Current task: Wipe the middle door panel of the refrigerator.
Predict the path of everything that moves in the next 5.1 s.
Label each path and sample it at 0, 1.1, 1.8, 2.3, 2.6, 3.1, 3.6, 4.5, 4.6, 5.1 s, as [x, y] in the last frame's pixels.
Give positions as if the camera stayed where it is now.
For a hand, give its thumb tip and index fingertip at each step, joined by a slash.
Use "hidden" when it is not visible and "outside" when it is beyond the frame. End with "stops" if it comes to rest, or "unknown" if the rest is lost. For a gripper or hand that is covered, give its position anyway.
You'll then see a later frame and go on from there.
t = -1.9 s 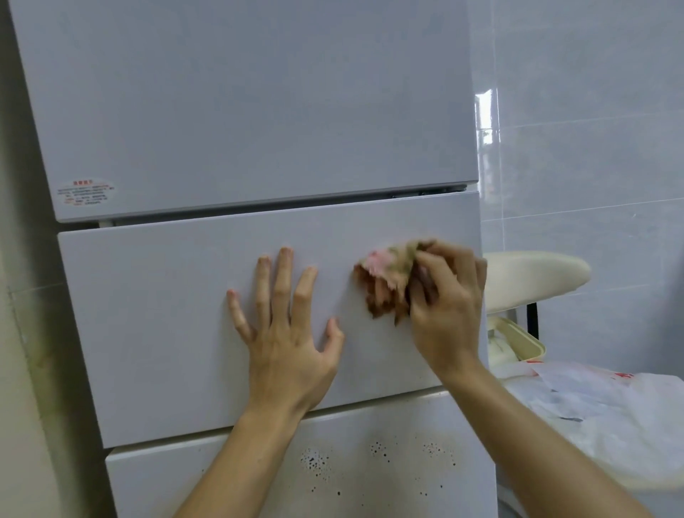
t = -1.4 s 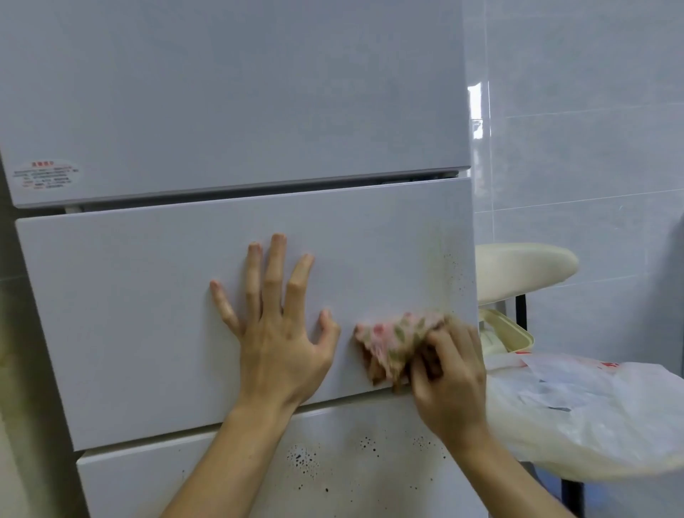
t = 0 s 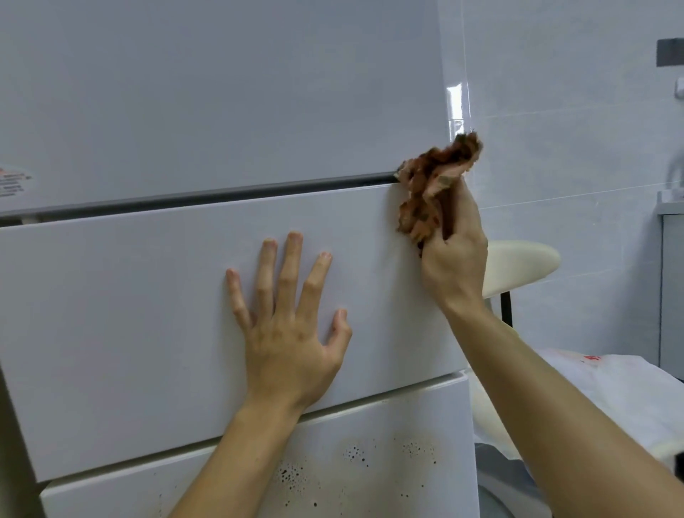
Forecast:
pink floral cleaning cloth: [433, 184] [459, 292] [378, 252] [326, 290] [304, 270] [274, 297] [222, 390] [147, 398] [136, 387] [76, 370]
left hand: [336, 306]/[318, 248] [308, 312]/[292, 252] [286, 316]/[274, 261] [265, 324]/[261, 268] [255, 325]/[238, 265] [199, 351]/[197, 275] [183, 345]/[155, 283] [100, 375]/[64, 318] [78, 379]/[46, 319] [33, 397]/outside
right hand: [432, 205]/[442, 169] [434, 295]/[469, 262] [368, 263]/[388, 211] [330, 295]/[316, 256] [302, 282]/[308, 230] [285, 302]/[272, 269] [222, 411]/[208, 359] [166, 410]/[142, 368] [168, 395]/[140, 356] [96, 377]/[70, 332]

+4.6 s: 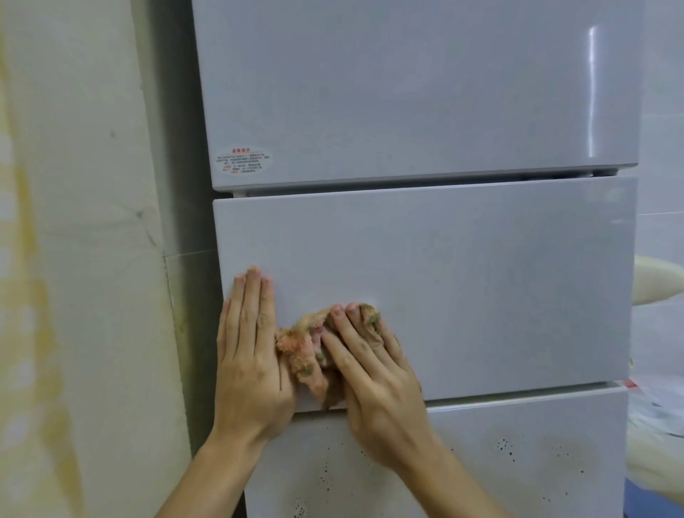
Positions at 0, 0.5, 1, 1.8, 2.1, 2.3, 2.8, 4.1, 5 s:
pink floral cleaning cloth: [324, 347] [284, 324] [267, 232] [278, 368] [316, 385] [333, 383] [352, 409] [386, 367] [359, 383]
left hand: [279, 333]/[261, 278] [250, 343]/[225, 274] [231, 329]/[201, 270] [226, 345]/[258, 333] [293, 352]/[311, 330] [289, 356]/[315, 349] [268, 320]/[304, 337] [307, 353]/[331, 336] [260, 344]/[260, 298]
right hand: [349, 359]/[329, 320] [296, 333]/[281, 292] [281, 239]/[266, 202] [291, 363]/[288, 352] [330, 347]/[321, 369] [393, 268]/[389, 318] [360, 363]/[344, 324] [432, 279]/[398, 287] [464, 309]/[462, 305]

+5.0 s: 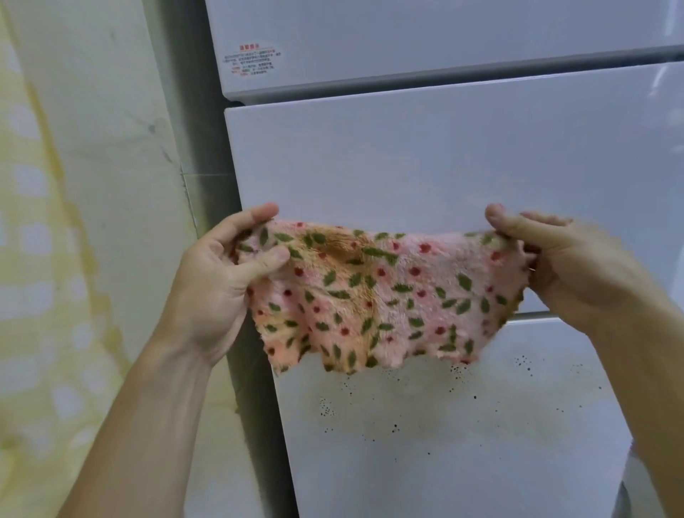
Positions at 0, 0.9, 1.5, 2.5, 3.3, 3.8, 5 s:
pink floral cleaning cloth: [379, 294] [391, 294] [372, 298] [379, 349] [356, 310] [344, 345] [322, 283]
left hand: [281, 255]/[278, 212] [249, 222]/[257, 277] [254, 254]/[291, 257] [387, 301]/[401, 317] [303, 242]/[326, 252] [332, 268]/[339, 278] [288, 247]/[284, 258]
right hand: [494, 216]/[491, 220] [517, 190]/[510, 230] [481, 227]/[476, 199] [408, 224]/[405, 200] [406, 277]/[385, 274] [341, 312]/[349, 286] [304, 306]/[322, 252]

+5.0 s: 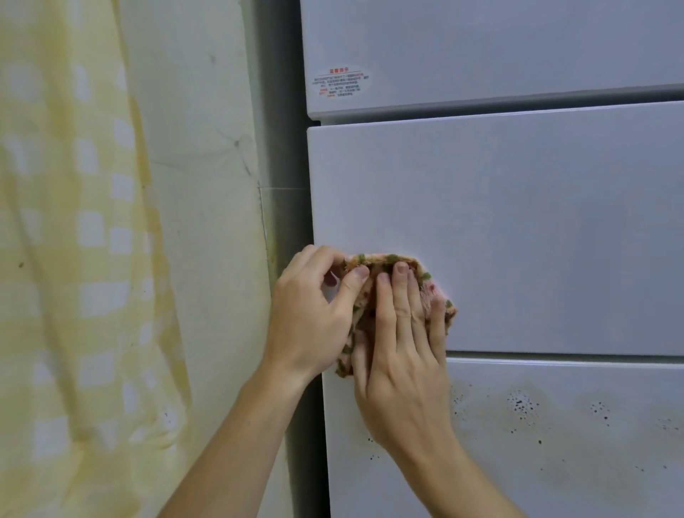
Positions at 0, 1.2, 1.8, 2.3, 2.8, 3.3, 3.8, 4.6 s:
pink floral cleaning cloth: [390, 304] [362, 313] [448, 267] [545, 146] [533, 320] [620, 204] [644, 279] outside
left hand: [358, 265]/[353, 276] [290, 254]/[279, 211] [372, 269]/[351, 211] [390, 275]/[378, 207] [435, 280]/[419, 213] [468, 277]/[462, 208] [523, 273]/[489, 210] [560, 254]/[538, 189]
right hand: [369, 326]/[391, 273] [343, 340]/[337, 293] [423, 287]/[435, 235] [531, 166]/[565, 104] [526, 335]/[538, 283] [587, 227]/[608, 165] [615, 290]/[636, 236] outside

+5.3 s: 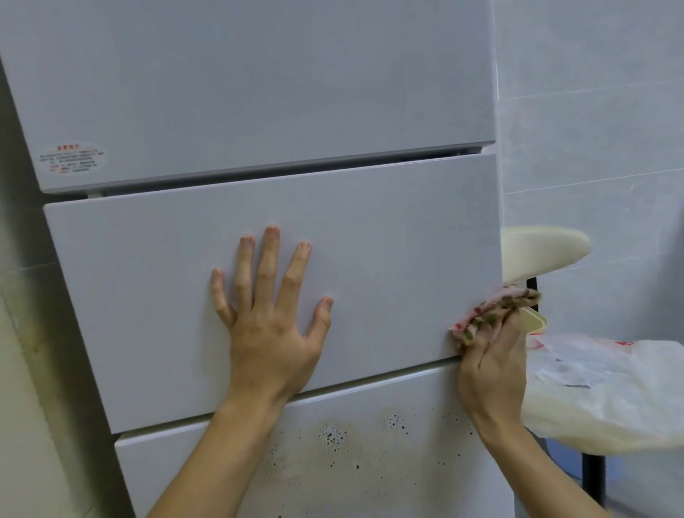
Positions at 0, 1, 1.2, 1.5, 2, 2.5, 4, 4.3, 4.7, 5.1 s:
pink floral cleaning cloth: [494, 315] [421, 242] [282, 275] [234, 377] [217, 260] [346, 331] [350, 336] [452, 296] [320, 298] [129, 398]
left hand: [322, 295]/[296, 242] [190, 330]/[171, 277] [162, 332]/[151, 280] [154, 331]/[136, 281] [127, 337]/[111, 286] [164, 350]/[133, 300] [192, 369]/[146, 324] [185, 370]/[144, 324] [131, 371]/[133, 324] [63, 407]/[34, 359]
right hand: [484, 327]/[509, 306] [395, 262]/[427, 217] [258, 304]/[259, 247] [234, 402]/[204, 362] [199, 295]/[196, 233] [337, 359]/[341, 305] [341, 369]/[349, 307] [436, 316]/[474, 269] [291, 329]/[313, 272] [128, 432]/[104, 385]

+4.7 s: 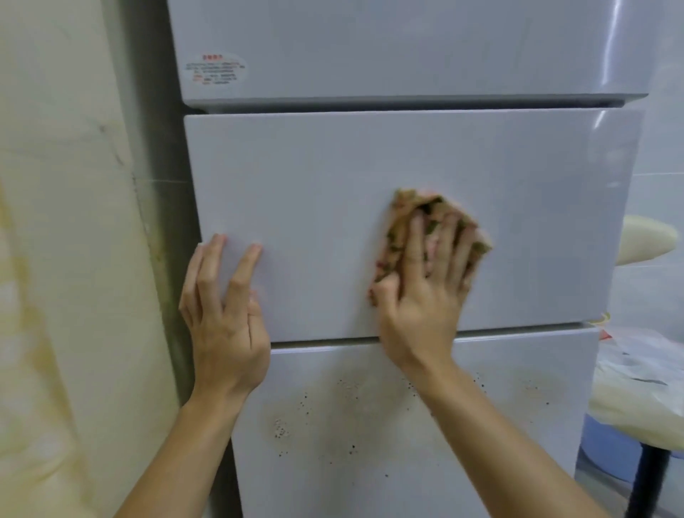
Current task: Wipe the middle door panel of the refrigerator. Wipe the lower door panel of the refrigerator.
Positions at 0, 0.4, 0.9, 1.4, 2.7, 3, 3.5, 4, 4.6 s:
pink floral cleaning cloth: [430, 244] [238, 314] [278, 393] [272, 470] [259, 392] [276, 484] [309, 442] [330, 404] [353, 470]
left hand: [240, 290]/[248, 245] [177, 314]/[156, 266] [186, 358]/[138, 320] [179, 382]/[145, 344] [176, 391]/[152, 352] [182, 393]/[154, 355] [220, 395]/[192, 356] [238, 410]/[219, 369] [278, 414]/[262, 372]
right hand: [393, 272]/[426, 216] [235, 344]/[219, 298] [267, 406]/[268, 368] [267, 490]/[255, 445] [243, 412]/[247, 371] [272, 497]/[259, 463] [293, 459]/[294, 420] [327, 420]/[322, 376] [357, 483]/[342, 452]

